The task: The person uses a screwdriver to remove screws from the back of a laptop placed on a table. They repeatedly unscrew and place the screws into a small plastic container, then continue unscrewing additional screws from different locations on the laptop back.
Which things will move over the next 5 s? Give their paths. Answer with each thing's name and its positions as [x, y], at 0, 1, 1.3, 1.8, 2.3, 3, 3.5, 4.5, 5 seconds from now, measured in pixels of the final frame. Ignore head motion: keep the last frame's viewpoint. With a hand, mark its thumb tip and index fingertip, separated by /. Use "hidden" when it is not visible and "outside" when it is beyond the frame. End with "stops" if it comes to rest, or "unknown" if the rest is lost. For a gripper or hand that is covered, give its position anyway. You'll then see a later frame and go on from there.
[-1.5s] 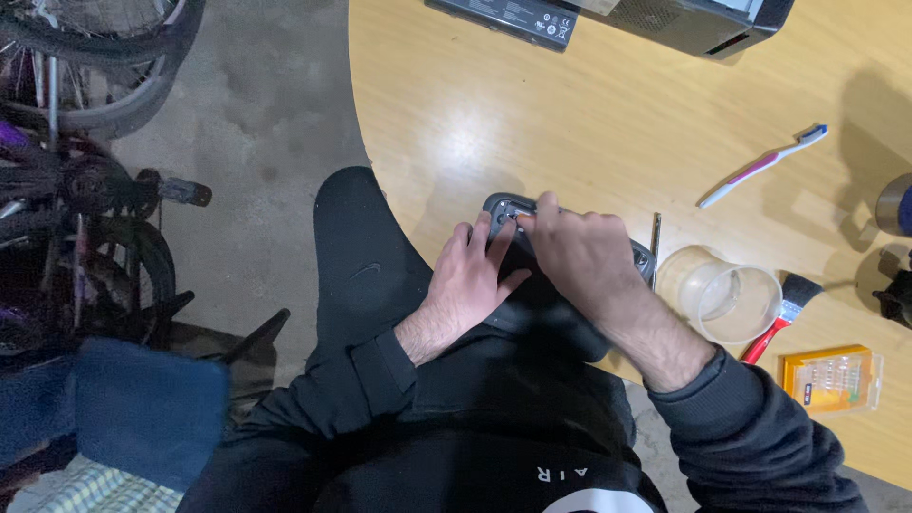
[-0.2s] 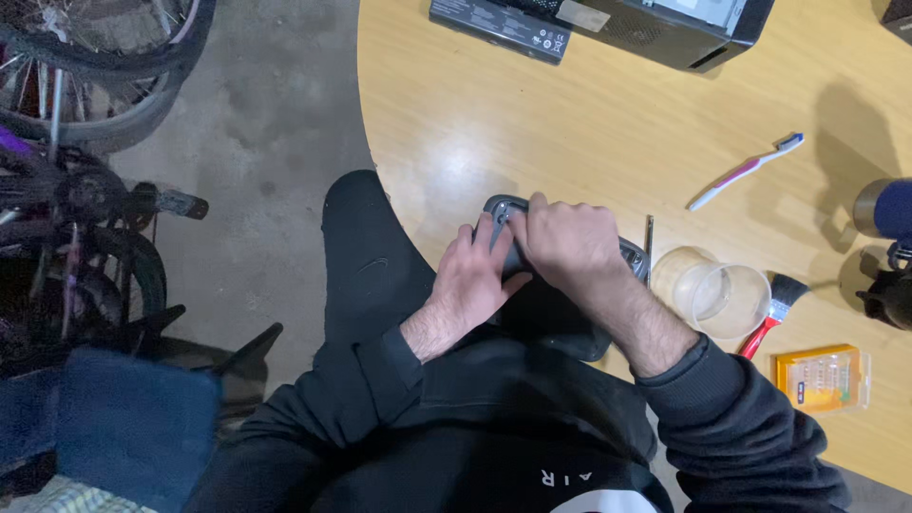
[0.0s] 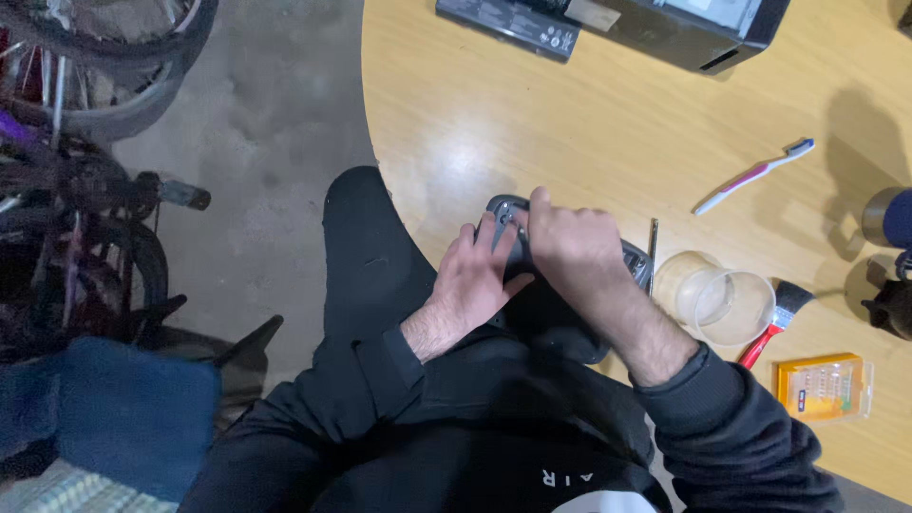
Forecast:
red and orange screwdriver: hidden [647, 347] [733, 374] [779, 343] [795, 345] [647, 307] [651, 310] [665, 310] [662, 289]
left hand: [530, 281]/[512, 226] [535, 282]/[520, 216] [539, 278]/[547, 231] [575, 328]/[607, 272] [569, 330]/[600, 270] [625, 299]/[636, 280] [617, 283]/[622, 284] [612, 285]/[612, 279] [569, 281]/[588, 266]
right hand: [538, 212]/[541, 190] [640, 348]/[643, 336] [746, 377]/[734, 368] [770, 334]/[783, 332] [791, 338]/[803, 334] [645, 308]/[656, 304] [650, 309]/[662, 306] [660, 308]/[675, 308] [655, 283]/[673, 285]

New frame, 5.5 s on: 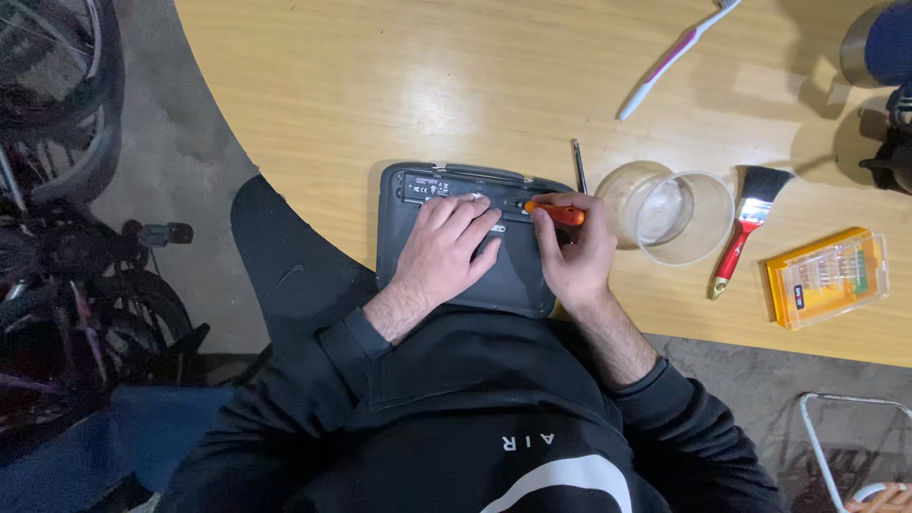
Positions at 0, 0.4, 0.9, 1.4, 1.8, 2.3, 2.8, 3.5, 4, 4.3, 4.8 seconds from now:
red and orange screwdriver: [553, 212] [553, 212] [529, 207] [521, 206] [515, 198] [516, 199] hidden hidden hidden [520, 203] hidden
right hand: [537, 207]/[558, 201] [537, 206]/[556, 201] [518, 210]/[521, 202] [526, 200]/[552, 215] [525, 193]/[533, 192] [524, 199]/[533, 199] [505, 194]/[544, 199] [500, 208]/[524, 204] [514, 206]/[515, 196] [528, 203]/[545, 195] [522, 200]/[551, 209]

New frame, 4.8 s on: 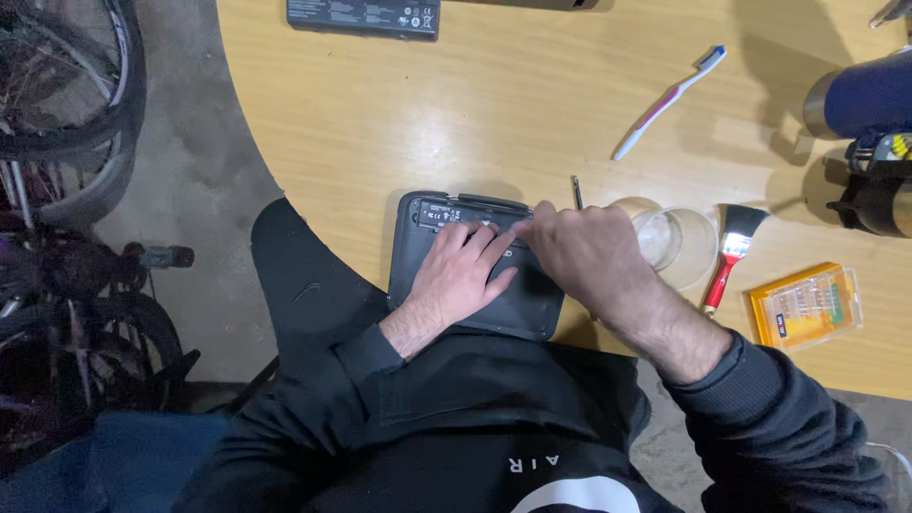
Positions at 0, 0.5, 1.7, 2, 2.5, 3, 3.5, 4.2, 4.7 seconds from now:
red and orange screwdriver: hidden hidden hidden [532, 230] [530, 229] [529, 229] [527, 228] [548, 260] [622, 321]
right hand: [529, 225]/[554, 234] [533, 233]/[548, 230] [529, 222]/[556, 227] [531, 238]/[556, 224] [532, 229]/[555, 232] [535, 228]/[554, 232] [535, 230]/[555, 227] [545, 265]/[551, 255] [616, 321]/[616, 314]

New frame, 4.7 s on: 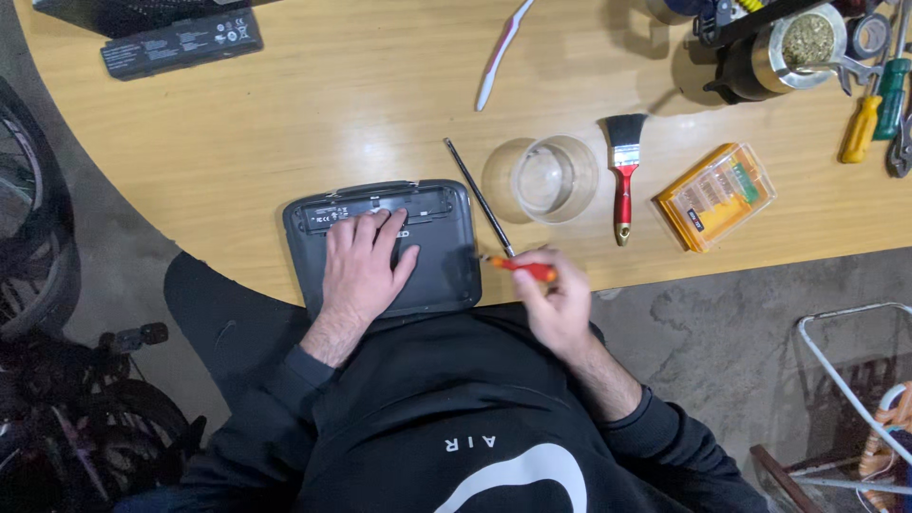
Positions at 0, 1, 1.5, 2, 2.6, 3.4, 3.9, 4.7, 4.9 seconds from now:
red and orange screwdriver: [520, 266] [584, 162] [596, 165] [610, 167] [479, 197] [421, 209] [424, 213] [423, 204] [402, 206]
left hand: [414, 247]/[401, 212] [414, 245]/[400, 215] [415, 245]/[401, 215] [414, 245]/[401, 215] [364, 234]/[352, 222] [365, 233]/[359, 222] [365, 233]/[363, 230] [365, 233]/[356, 221] [376, 234]/[358, 216]
right hand: [515, 269]/[513, 262] [575, 161]/[583, 152] [590, 159]/[597, 155] [616, 158]/[620, 149] [503, 185]/[495, 184] [421, 206]/[427, 194] [424, 209]/[430, 199] [418, 200]/[427, 191] [392, 208]/[401, 200]

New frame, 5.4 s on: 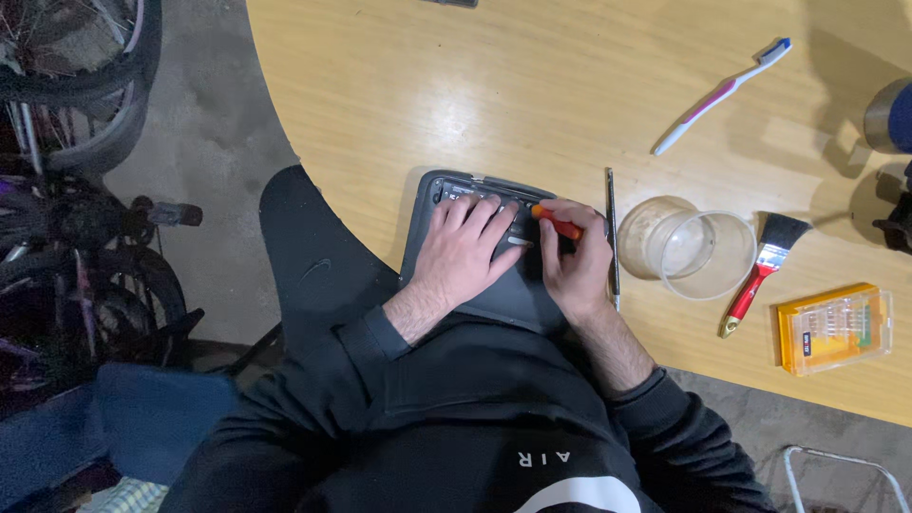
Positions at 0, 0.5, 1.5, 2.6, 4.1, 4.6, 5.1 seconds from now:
left hand: [520, 247]/[515, 206] [521, 246]/[512, 206] [522, 244]/[515, 207] [521, 241]/[511, 205] [518, 234]/[511, 211] [524, 237]/[516, 205] [510, 215]/[509, 205]

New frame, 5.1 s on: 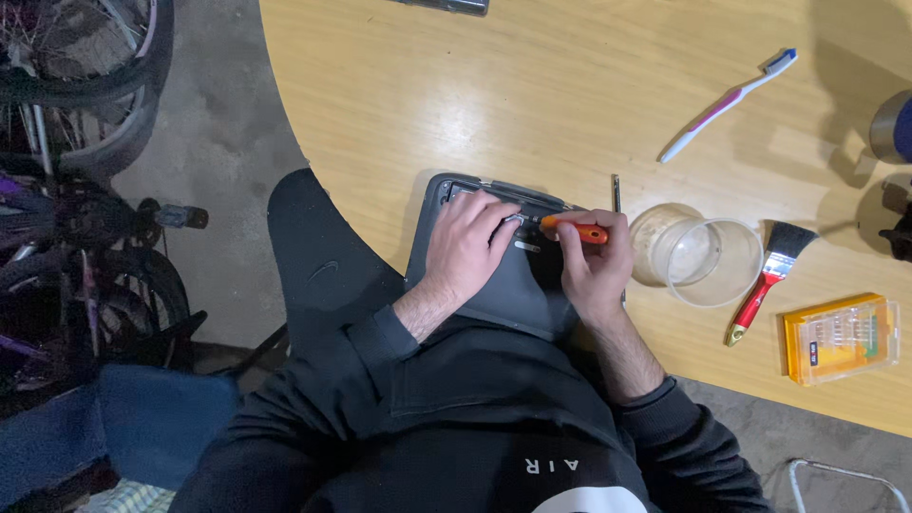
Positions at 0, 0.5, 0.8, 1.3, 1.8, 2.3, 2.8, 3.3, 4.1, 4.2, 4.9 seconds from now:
red and orange screwdriver: [570, 229] [570, 228] [567, 223] [566, 223] [564, 224] [548, 219] [539, 209] [541, 212] [539, 211] stops
left hand: [516, 220]/[516, 210] [516, 223]/[509, 215] [523, 233]/[514, 221] [528, 237]/[519, 215] [530, 240]/[524, 209] [527, 241]/[522, 210] [512, 247]/[520, 209] stops
right hand: [559, 222]/[577, 219] [559, 221]/[579, 219] [551, 215]/[574, 215] [549, 219]/[571, 216] [550, 219]/[566, 216] [542, 221]/[548, 218] [536, 215]/[562, 217] [539, 216]/[572, 228] [536, 220]/[543, 213] [535, 221]/[540, 214] [527, 209]/[540, 213]

